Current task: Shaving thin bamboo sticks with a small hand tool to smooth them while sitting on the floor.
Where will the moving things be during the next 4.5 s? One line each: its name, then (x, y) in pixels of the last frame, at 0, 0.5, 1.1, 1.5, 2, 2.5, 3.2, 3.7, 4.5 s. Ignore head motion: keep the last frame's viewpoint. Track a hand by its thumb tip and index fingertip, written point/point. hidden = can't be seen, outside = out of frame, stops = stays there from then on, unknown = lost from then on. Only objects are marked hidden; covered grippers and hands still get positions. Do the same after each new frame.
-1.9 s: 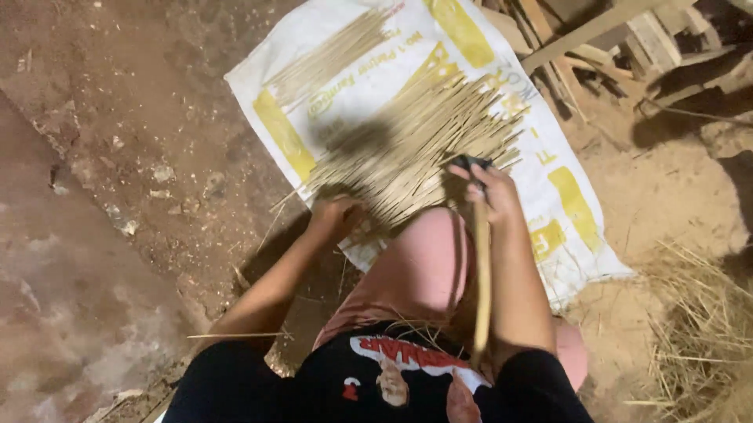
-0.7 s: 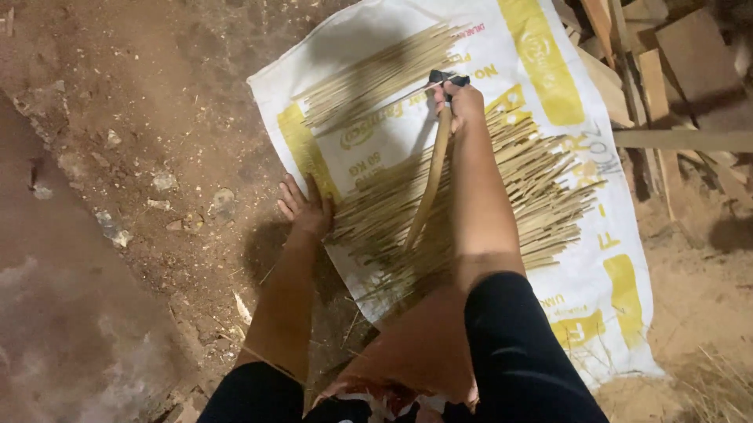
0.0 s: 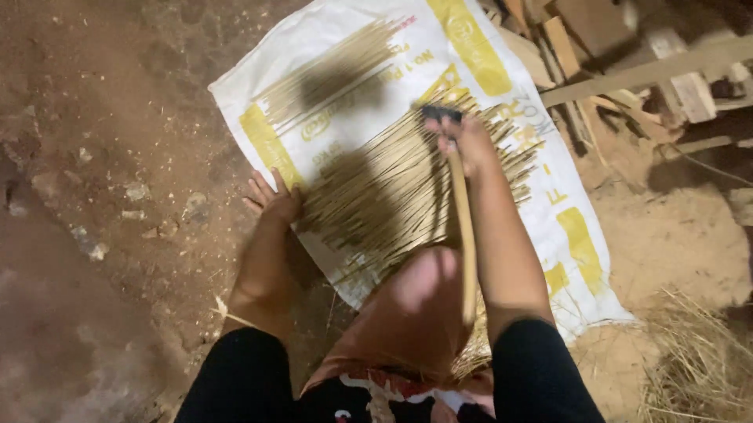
knife with long curved wooden handle: (462, 214) (504, 365) (502, 397) (509, 412) (512, 409) (516, 373) (512, 363) (521, 395) outside
thin shaved bamboo stick: (333, 101) (341, 86) hidden hidden hidden hidden hidden hidden hidden
left hand: (293, 183)/(270, 170) (343, 103)/(338, 98) (409, 215)/(412, 199) (399, 194)/(391, 182) (366, 90)/(357, 100) (361, 37)/(352, 51) (345, 27)/(337, 40) (437, 213)/(425, 192) (374, 184)/(372, 181)
right hand: (447, 124)/(444, 122) (503, 311)/(492, 300) (499, 333)/(498, 335) (510, 347)/(505, 345) (522, 350)/(512, 349) (520, 318)/(512, 309) (513, 305)/(507, 303) (529, 330)/(524, 321) (538, 370)/(536, 360)

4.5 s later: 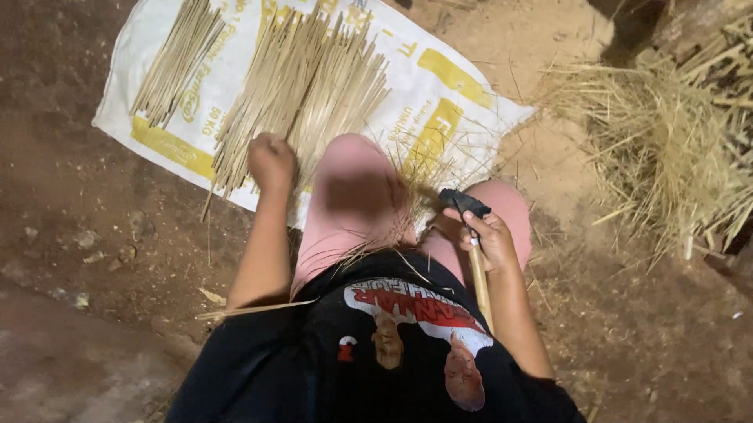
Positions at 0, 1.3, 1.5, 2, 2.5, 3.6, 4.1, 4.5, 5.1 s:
knife with long curved wooden handle: (479, 270) (486, 297) (555, 278) (513, 294) (536, 278) (557, 278) (509, 279) (541, 283) (541, 290)
thin flat bamboo stick: (301, 103) (450, 211) (457, 209) (505, 193) (494, 208) (495, 207) (477, 208) (492, 207) (502, 213)
left hand: (277, 145)/(276, 145) (411, 233)/(414, 227) (398, 235)/(404, 231) (427, 237)/(417, 229) (420, 235)/(416, 232) (419, 239)/(423, 238) (422, 235)/(421, 228) (424, 237)/(423, 230) (430, 242)/(436, 240)
right hand: (468, 215)/(464, 209) (468, 203)/(471, 219) (577, 188)/(581, 198) (499, 212)/(497, 202) (547, 194)/(551, 203) (560, 184)/(573, 200) (508, 206)/(513, 204) (530, 190)/(542, 205) (540, 199)/(551, 215)

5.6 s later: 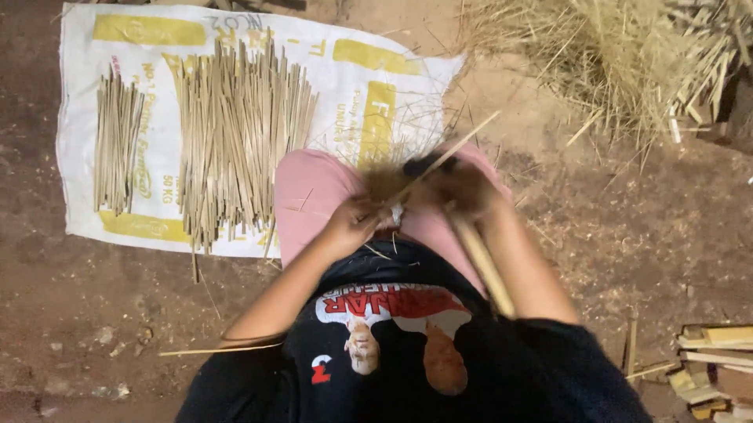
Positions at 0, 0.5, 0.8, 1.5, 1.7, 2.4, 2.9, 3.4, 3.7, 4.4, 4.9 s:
knife with long curved wooden handle: (472, 244) (520, 210) (579, 202) (551, 215) (437, 254) (462, 249) (496, 226) (505, 219) (447, 255) (446, 251) (442, 250)
thin flat bamboo stick: (438, 162) (455, 169) (442, 171) (431, 171) (438, 163) (440, 165) (432, 180) (427, 174) (431, 167) (425, 180) (436, 168)
left hand: (383, 216)/(384, 226) (397, 210)/(400, 209) (381, 223)/(379, 238) (379, 219)/(381, 217) (394, 210)/(396, 204) (389, 210)/(392, 206) (386, 219)/(391, 214) (377, 219)/(383, 220) (385, 213)/(388, 207) (388, 209)/(391, 204) (398, 197)/(398, 194)
right hand: (427, 164)/(445, 178) (520, 121)/(519, 118) (605, 109)/(605, 94) (554, 117)/(565, 128) (408, 189)/(412, 199) (426, 175)/(438, 188) (475, 149)/(482, 159) (483, 130)/(495, 143) (427, 187)/(426, 177) (412, 176)/(416, 179) (409, 182)/(415, 202)

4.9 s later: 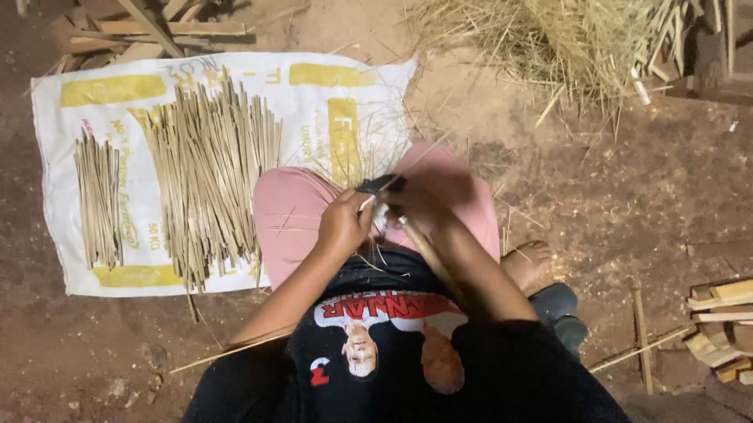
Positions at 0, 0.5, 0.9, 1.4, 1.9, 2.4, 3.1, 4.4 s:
knife with long curved wooden handle: (426, 249) (466, 243) (489, 225) (473, 227) (440, 242) (420, 252) (453, 241) (452, 230)
thin flat bamboo stick: (406, 172) (400, 181) (401, 174) (390, 176) (387, 173) (393, 179) (390, 188) (296, 215)
left hand: (375, 206)/(375, 203) (371, 211)/(369, 208) (359, 215)/(360, 210) (354, 215)/(357, 210) (356, 213)/(358, 206) (359, 215)/(358, 210) (344, 225)/(343, 220) (280, 192)/(287, 199)
right hand: (382, 189)/(392, 208) (436, 166)/(434, 170) (450, 131)/(459, 144) (423, 151)/(422, 164) (378, 180)/(388, 195) (375, 189)/(385, 194) (397, 176)/(405, 183) (431, 170)/(432, 172)

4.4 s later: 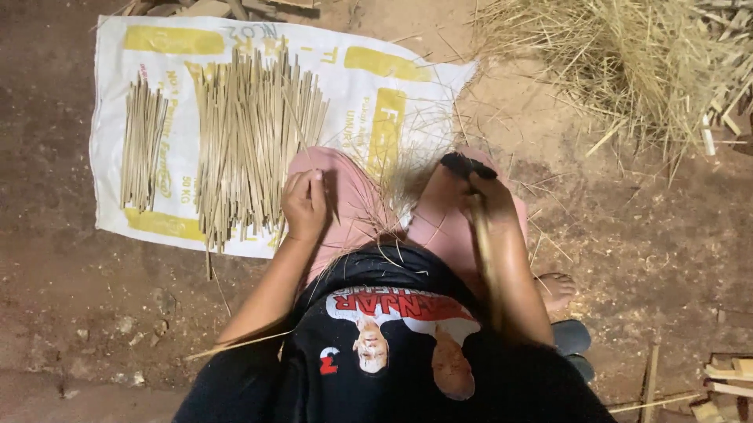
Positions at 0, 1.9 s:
knife with long curved wooden handle: (481, 241) (473, 262)
thin flat bamboo stick: (328, 197) (461, 163)
left hand: (317, 172)/(322, 180) (413, 202)/(416, 198)
right hand: (472, 176)/(472, 178) (444, 180)/(448, 165)

